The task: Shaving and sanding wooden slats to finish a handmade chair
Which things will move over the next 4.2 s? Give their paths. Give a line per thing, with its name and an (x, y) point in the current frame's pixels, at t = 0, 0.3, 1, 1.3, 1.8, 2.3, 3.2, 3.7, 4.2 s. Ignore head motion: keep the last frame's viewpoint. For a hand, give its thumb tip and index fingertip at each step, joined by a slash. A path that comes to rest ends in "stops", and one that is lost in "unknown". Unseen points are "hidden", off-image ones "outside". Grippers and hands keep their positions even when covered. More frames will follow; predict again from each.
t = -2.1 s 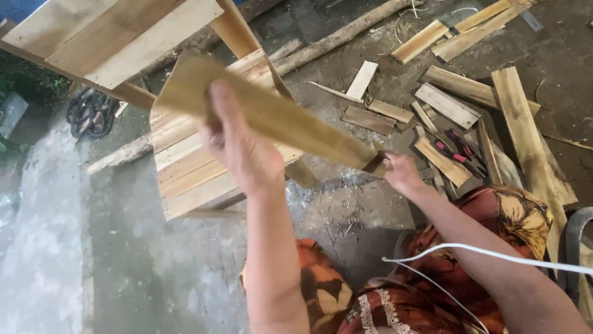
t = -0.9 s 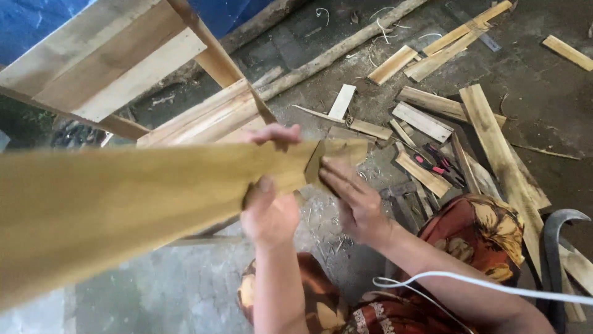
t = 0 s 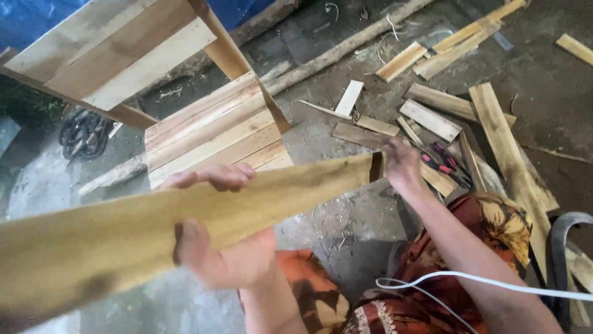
long yellowish wooden slat: (208, 213) (224, 197) (220, 222) (208, 233) (214, 225) (209, 226) (181, 228) (282, 91) (413, 102)
maroon sandpaper piece with tan backing: (382, 162) (319, 168) (396, 153) (343, 156) (371, 146) (378, 138) (392, 148) (358, 195) (385, 123)
left hand: (198, 227)/(190, 175) (211, 202)/(200, 161) (124, 274)/(99, 209) (138, 280)/(120, 219) (130, 278)/(110, 220) (111, 294)/(92, 228) (127, 236)/(104, 195) (329, 126)/(332, 89) (373, 222)/(379, 203)
right hand: (384, 145)/(383, 135) (343, 185)/(324, 175) (398, 140)/(390, 145) (368, 161)/(349, 145) (402, 168)/(373, 147) (389, 159)/(379, 131) (405, 174)/(395, 159) (376, 193)/(366, 188) (400, 133)/(403, 120)

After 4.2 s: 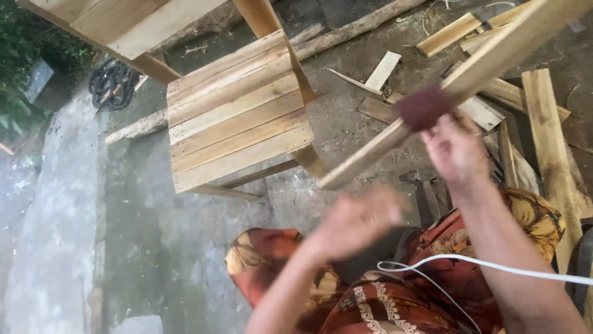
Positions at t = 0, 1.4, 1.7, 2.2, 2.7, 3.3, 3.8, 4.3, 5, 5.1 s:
long yellowish wooden slat: (459, 85) (512, 136) (486, 103) (382, 127) (347, 123) (350, 125) (349, 130) (353, 132) (338, 132) (339, 129)
maroon sandpaper piece with tan backing: (423, 107) (530, 126) (491, 96) (425, 123) (353, 90) (386, 147) (349, 116) (330, 123) (326, 123) (296, 138)
left hand: (393, 207)/(402, 190) (342, 203)/(366, 195) (338, 174)/(342, 166) (251, 131)/(247, 106) (285, 109)/(280, 96) (253, 114)/(250, 107) (262, 119)/(260, 114) (270, 116)/(270, 85) (257, 119)/(269, 99) (260, 121)/(270, 102)
right hand: (438, 119)/(443, 105) (549, 132)/(550, 131) (502, 111)/(509, 103) (436, 136)/(425, 136) (368, 122)/(369, 116) (400, 161)/(386, 155) (365, 127)/(339, 113) (349, 150)/(332, 139) (353, 170)/(330, 134) (341, 193)/(309, 153)

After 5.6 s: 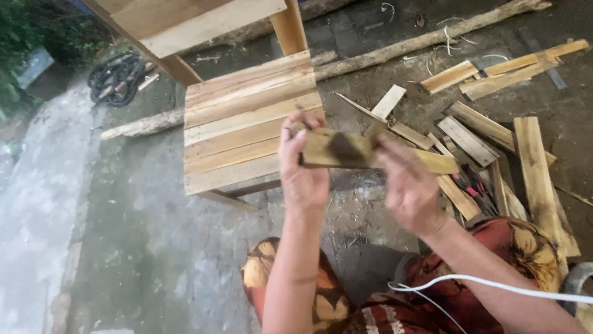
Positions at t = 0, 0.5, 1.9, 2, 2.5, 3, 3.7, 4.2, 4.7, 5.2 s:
long yellowish wooden slat: (371, 154) (368, 157) (343, 139) (340, 132) (333, 139) (338, 142) (342, 142) (343, 146) (465, 130) (540, 184)
maroon sandpaper piece with tan backing: (374, 137) (405, 156) (384, 141) (379, 124) (374, 129) (369, 142) (387, 132) (401, 147) (468, 137) (525, 182)
left hand: (305, 135)/(300, 115) (308, 133)/(297, 133) (245, 96)/(260, 113) (256, 94)/(273, 109) (275, 119)/(270, 85) (253, 134)/(286, 109) (287, 123)/(291, 107) (290, 133)/(282, 111) (349, 161)/(347, 135) (333, 206)/(328, 187)
right hand: (390, 172)/(373, 156) (419, 183)/(411, 157) (389, 164)/(378, 150) (391, 158)/(375, 141) (378, 143)/(363, 132) (373, 158)/(364, 146) (374, 154)/(369, 134) (396, 173)/(393, 158) (486, 140)/(481, 121) (537, 182)/(543, 181)

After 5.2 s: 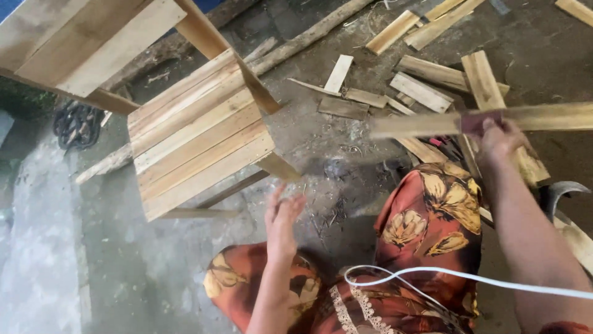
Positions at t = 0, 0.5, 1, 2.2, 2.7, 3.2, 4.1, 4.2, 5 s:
long yellowish wooden slat: (496, 121) (470, 110) hidden hidden hidden hidden hidden hidden hidden
maroon sandpaper piece with tan backing: (482, 122) (466, 131) hidden (200, 214) hidden hidden (198, 205) (197, 205) (190, 209)
left hand: (289, 200)/(284, 182) (256, 217)/(257, 203) (234, 204)/(241, 201) (190, 221)/(194, 217) (139, 220)/(157, 216) (160, 217)/(170, 207) (180, 213)/(195, 210) (175, 212)/(191, 209) (186, 209)/(191, 204)
right hand: (492, 119)/(498, 117) (469, 124)/(467, 120) unknown

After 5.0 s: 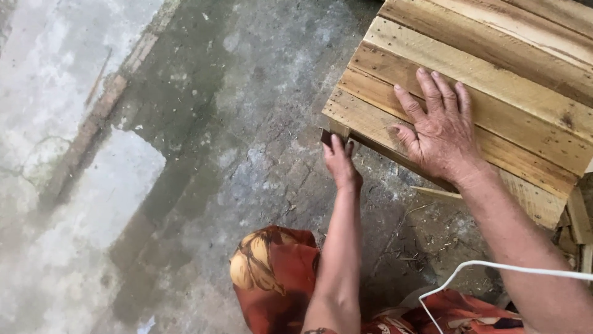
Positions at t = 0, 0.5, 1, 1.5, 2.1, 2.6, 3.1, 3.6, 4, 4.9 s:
maroon sandpaper piece with tan backing: (330, 139) (328, 158) (335, 145) (282, 132) (334, 146) (338, 136) (321, 151) (339, 148) (331, 139) (327, 141)
left hand: (330, 138)/(332, 132) (324, 156)/(328, 154) (329, 140)/(336, 138) (282, 136)/(287, 129) (328, 141)/(333, 141) (333, 132)/(343, 129) (316, 148)/(324, 148) (332, 143)/(337, 142) (320, 137)/(327, 132) (320, 138)/(327, 137)

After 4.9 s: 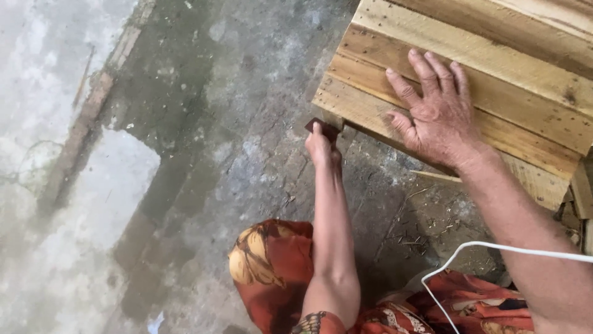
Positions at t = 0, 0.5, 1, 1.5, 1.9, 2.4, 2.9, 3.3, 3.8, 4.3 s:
maroon sandpaper piece with tan backing: (322, 130) (314, 126) (351, 146) (494, 202) (482, 168) (363, 119) (519, 190) (373, 119) (525, 190) (380, 118)
left hand: (314, 127)/(322, 125) (302, 124)/(312, 117) (322, 144)/(327, 132) (351, 144)/(331, 120) (317, 99)/(316, 86) stops
right hand: (389, 117)/(392, 73) (395, 117)/(399, 72) (408, 121)/(407, 84) (485, 205)/(487, 190) (464, 190)/(454, 166) (363, 148)/(344, 129) (491, 213)/(479, 182) (366, 148)/(350, 125) (505, 216)/(487, 185) (387, 154)/(360, 128)

